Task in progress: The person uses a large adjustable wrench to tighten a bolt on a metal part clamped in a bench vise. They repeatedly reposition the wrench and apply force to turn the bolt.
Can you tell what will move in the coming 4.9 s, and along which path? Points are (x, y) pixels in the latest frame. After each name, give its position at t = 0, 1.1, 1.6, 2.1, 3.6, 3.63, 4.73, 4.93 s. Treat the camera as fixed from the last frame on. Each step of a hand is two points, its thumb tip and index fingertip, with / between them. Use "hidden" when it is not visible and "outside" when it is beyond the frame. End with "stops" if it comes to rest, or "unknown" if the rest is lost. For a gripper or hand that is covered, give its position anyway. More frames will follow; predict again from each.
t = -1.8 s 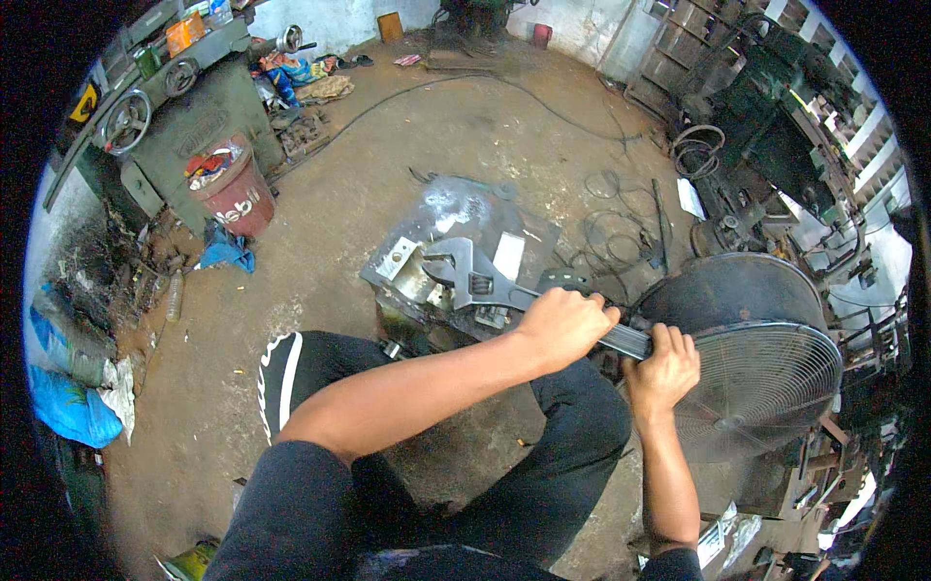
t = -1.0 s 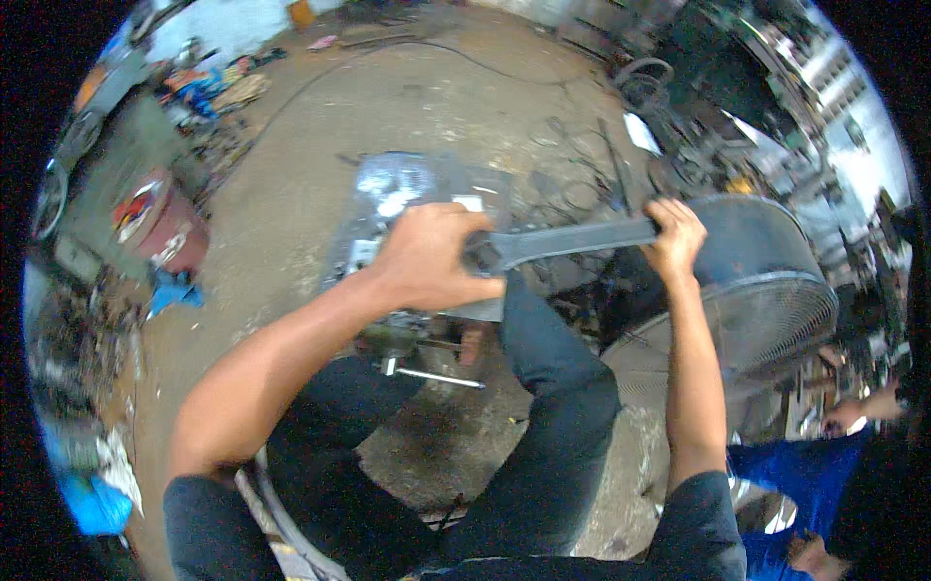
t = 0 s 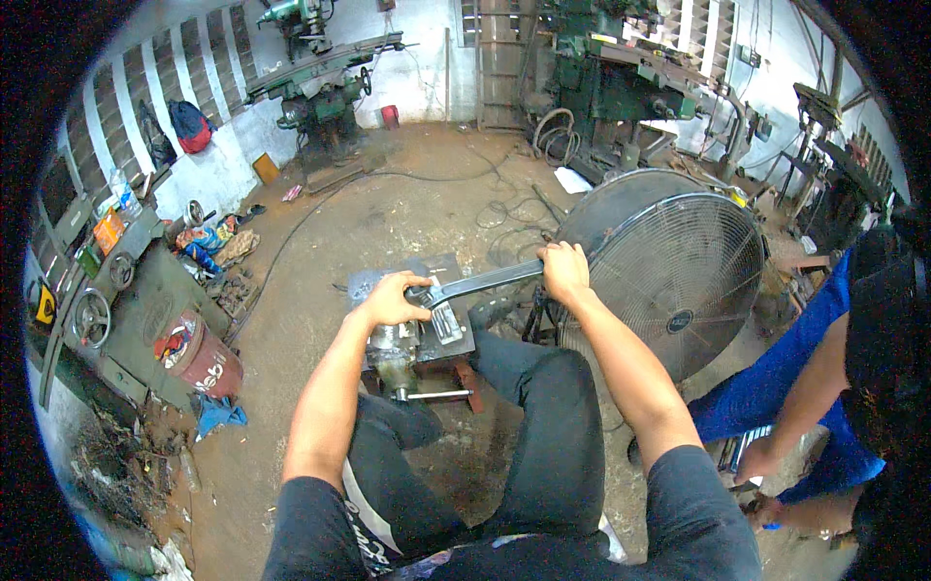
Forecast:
large adjustable wrench: (480, 282) (472, 282) (470, 283) (443, 300) (440, 309) (437, 309) (446, 318) (447, 316)
left hand: (425, 318)/(427, 285) (331, 397)/(312, 375) (306, 466)/(296, 468) (337, 430)/(319, 425) (385, 324)/(372, 290) (384, 321)/(371, 289) (390, 351)/(382, 312) (394, 348)/(384, 310)
right hand: (549, 267)/(543, 264) (540, 281)/(545, 266) (537, 281)/(537, 271) (508, 308)/(512, 301) (479, 315)/(487, 304) (479, 314)/(488, 303) (509, 308)/(514, 291) (511, 306)/(516, 288)

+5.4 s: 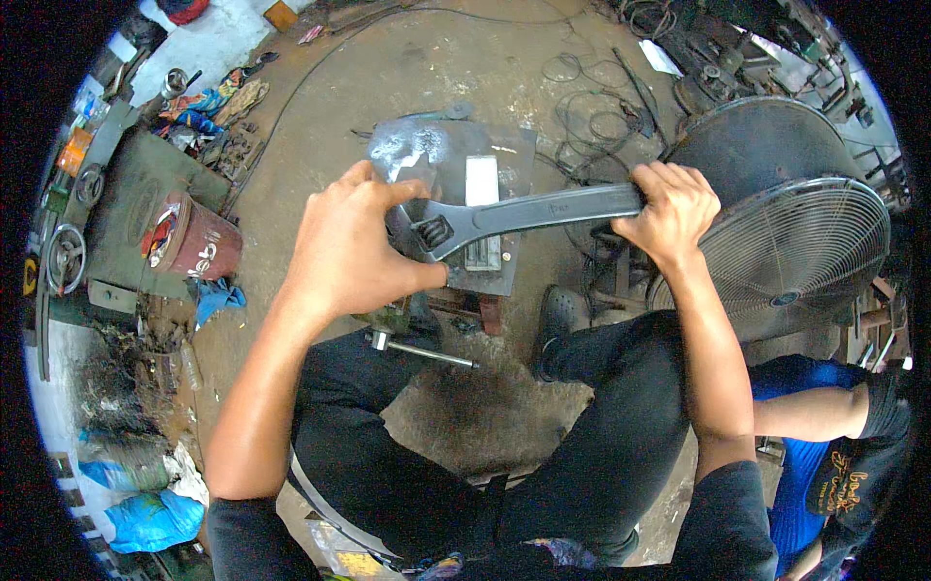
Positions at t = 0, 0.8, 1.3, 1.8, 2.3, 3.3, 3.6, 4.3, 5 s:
large adjustable wrench: (524, 214) (518, 189) (523, 201) (530, 238) (536, 223) (526, 241) (487, 312) (549, 234) (533, 157)
left hand: (424, 269)/(416, 197) (429, 256)/(408, 184) (425, 261)/(411, 186) (419, 280)/(422, 204) (429, 266)/(434, 189) (383, 253)/(399, 187) (359, 253)/(393, 203) (392, 241)/(401, 178) (412, 217)/(384, 165)
right hand: (625, 207)/(636, 183) (612, 170)/(618, 147) (618, 197)/(625, 179) (640, 248)/(647, 220) (633, 245)/(641, 216) (619, 286)/(633, 277) (558, 381)/(566, 371) (645, 259)/(653, 248) (628, 142)/(620, 134)

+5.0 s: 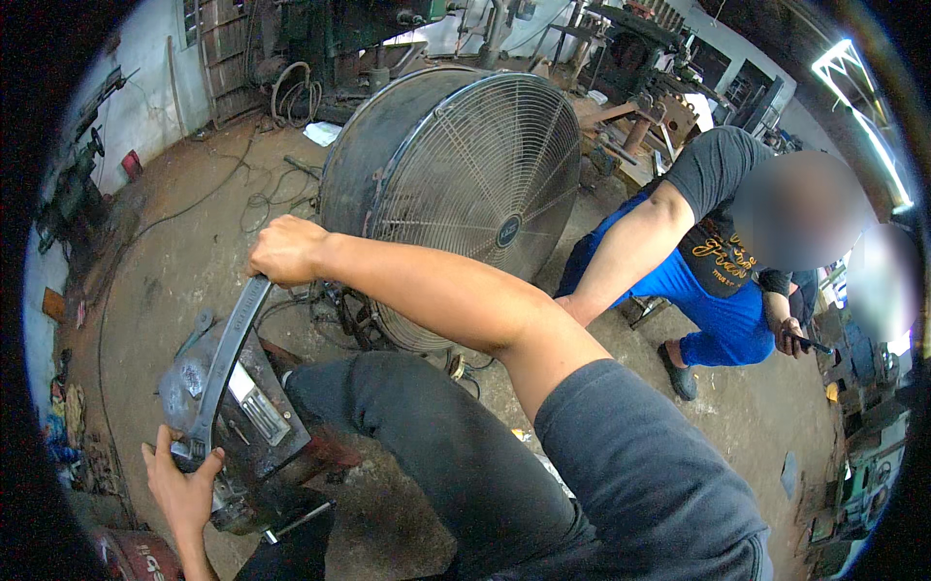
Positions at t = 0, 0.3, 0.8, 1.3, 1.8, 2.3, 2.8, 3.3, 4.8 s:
large adjustable wrench: (227, 353) (217, 341) (185, 338) (286, 418) (309, 514) (330, 513) (328, 528) (298, 508) (224, 352)
left hand: (203, 454)/(164, 433) (206, 453)/(170, 440) (214, 453)/(168, 440) (228, 487)/(199, 449) (226, 510)/(212, 475) (329, 555)/(338, 514) (332, 548)/(335, 512) (345, 541)/(346, 524) (210, 473)/(180, 434)
right hand: (276, 274)/(269, 274) (261, 266)/(257, 267) (211, 249)/(209, 245) (375, 393)/(377, 372) (408, 545)/(392, 518) (402, 557)/(373, 539) (424, 566)/(382, 546) (452, 568)/(401, 533) (288, 238)/(267, 230)

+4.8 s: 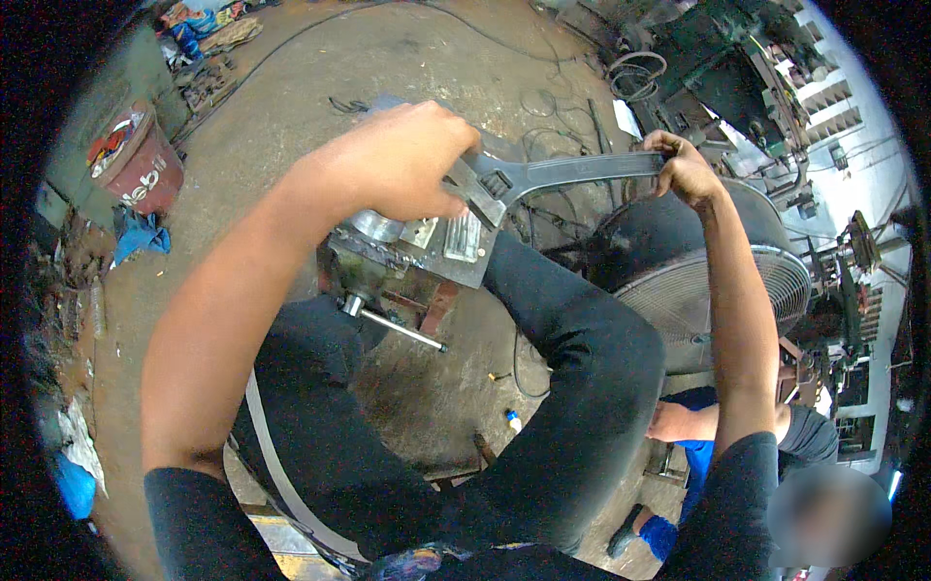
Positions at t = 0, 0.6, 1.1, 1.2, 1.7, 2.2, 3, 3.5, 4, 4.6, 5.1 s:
large adjustable wrench: (560, 171) (418, 113) (294, 169) (293, 181) (375, 313) (534, 309) (276, 159) (268, 235) (286, 266) (303, 282) (443, 350)
left hand: (451, 210)/(461, 152) (224, 116)/(206, 113) (84, 178)/(91, 180) (104, 203)/(115, 203) (279, 424)/(275, 408) (511, 319)/(511, 299) (207, 127)/(221, 148) (172, 262)/(186, 294) (173, 432)/(198, 448) (89, 499)/(102, 480) (451, 375)/(459, 366)
right hand: (656, 184)/(645, 159) (339, 64)/(361, 59) (200, 191)/(193, 171) (193, 208)/(187, 188) (351, 447)/(355, 444) (595, 443)/(609, 385) (627, 381)/(601, 377) (576, 377)/(569, 383) (543, 368)/(528, 373) (226, 336)/(229, 382) (442, 466)/(451, 464)

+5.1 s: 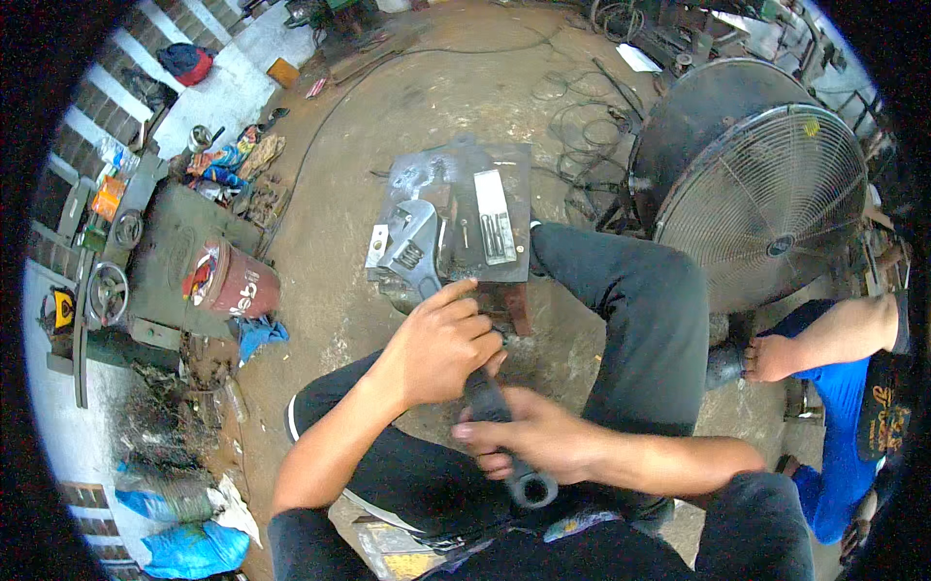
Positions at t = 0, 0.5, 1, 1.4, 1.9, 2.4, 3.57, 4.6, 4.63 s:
large adjustable wrench: (454, 341) (454, 115) (325, 296) (366, 339) (514, 160) (334, 228) (436, 116) (404, 353) (406, 352)
left hand: (480, 361)/(483, 352) (467, 91)/(448, 87) (254, 337)/(278, 342) (422, 451)/(382, 450) (588, 143)/(578, 128) (298, 211)/(292, 214) (471, 66)/(449, 64) (470, 419)/(441, 435) (477, 415)/(451, 429)
right hand: (457, 430)/(473, 431) (637, 201)/(637, 178) (593, 264)/(599, 245) (598, 264)/(607, 250) (702, 209)/(710, 220) (702, 215)/(714, 223) (682, 228)/(695, 240) (669, 221)/(682, 232) (667, 221)/(680, 232)

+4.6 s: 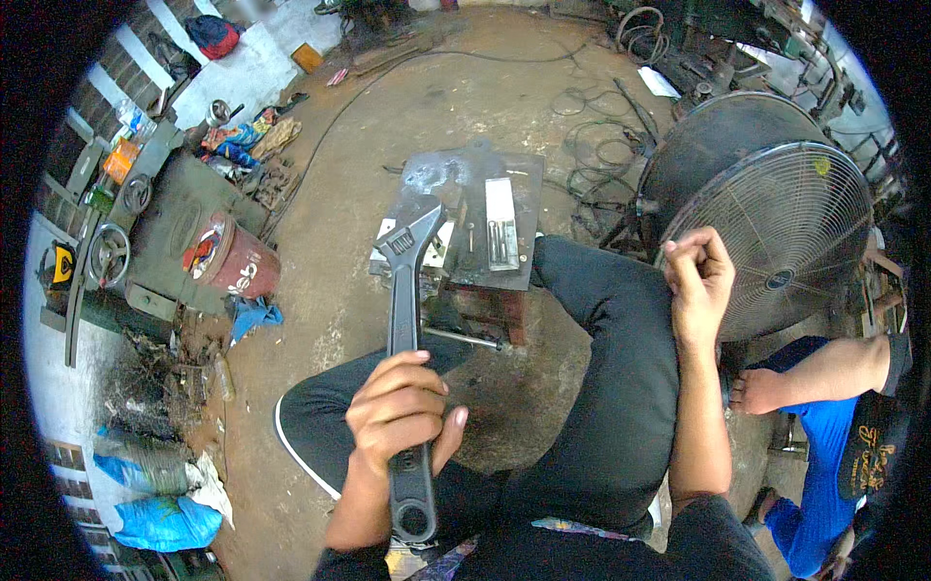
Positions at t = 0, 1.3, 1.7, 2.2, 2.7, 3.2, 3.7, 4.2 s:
large adjustable wrench: (403, 346) (526, 302) (541, 291) (376, 354) (456, 343) (538, 291) (539, 278) (548, 261)
left hand: (466, 414)/(439, 426) (611, 381)/(604, 376) (625, 373)/(619, 369) (394, 459)/(388, 449) (513, 450)/(511, 436) (644, 355)/(634, 353) (648, 344)/(636, 346) (662, 322)/(650, 329)
right hand: (670, 244)/(681, 256) (699, 237)/(709, 248) (717, 258)/(704, 272) (327, 521)/(330, 501) (452, 535)/(460, 534) (731, 360)/(698, 328) (631, 325)/(651, 302) (636, 297)/(646, 289)

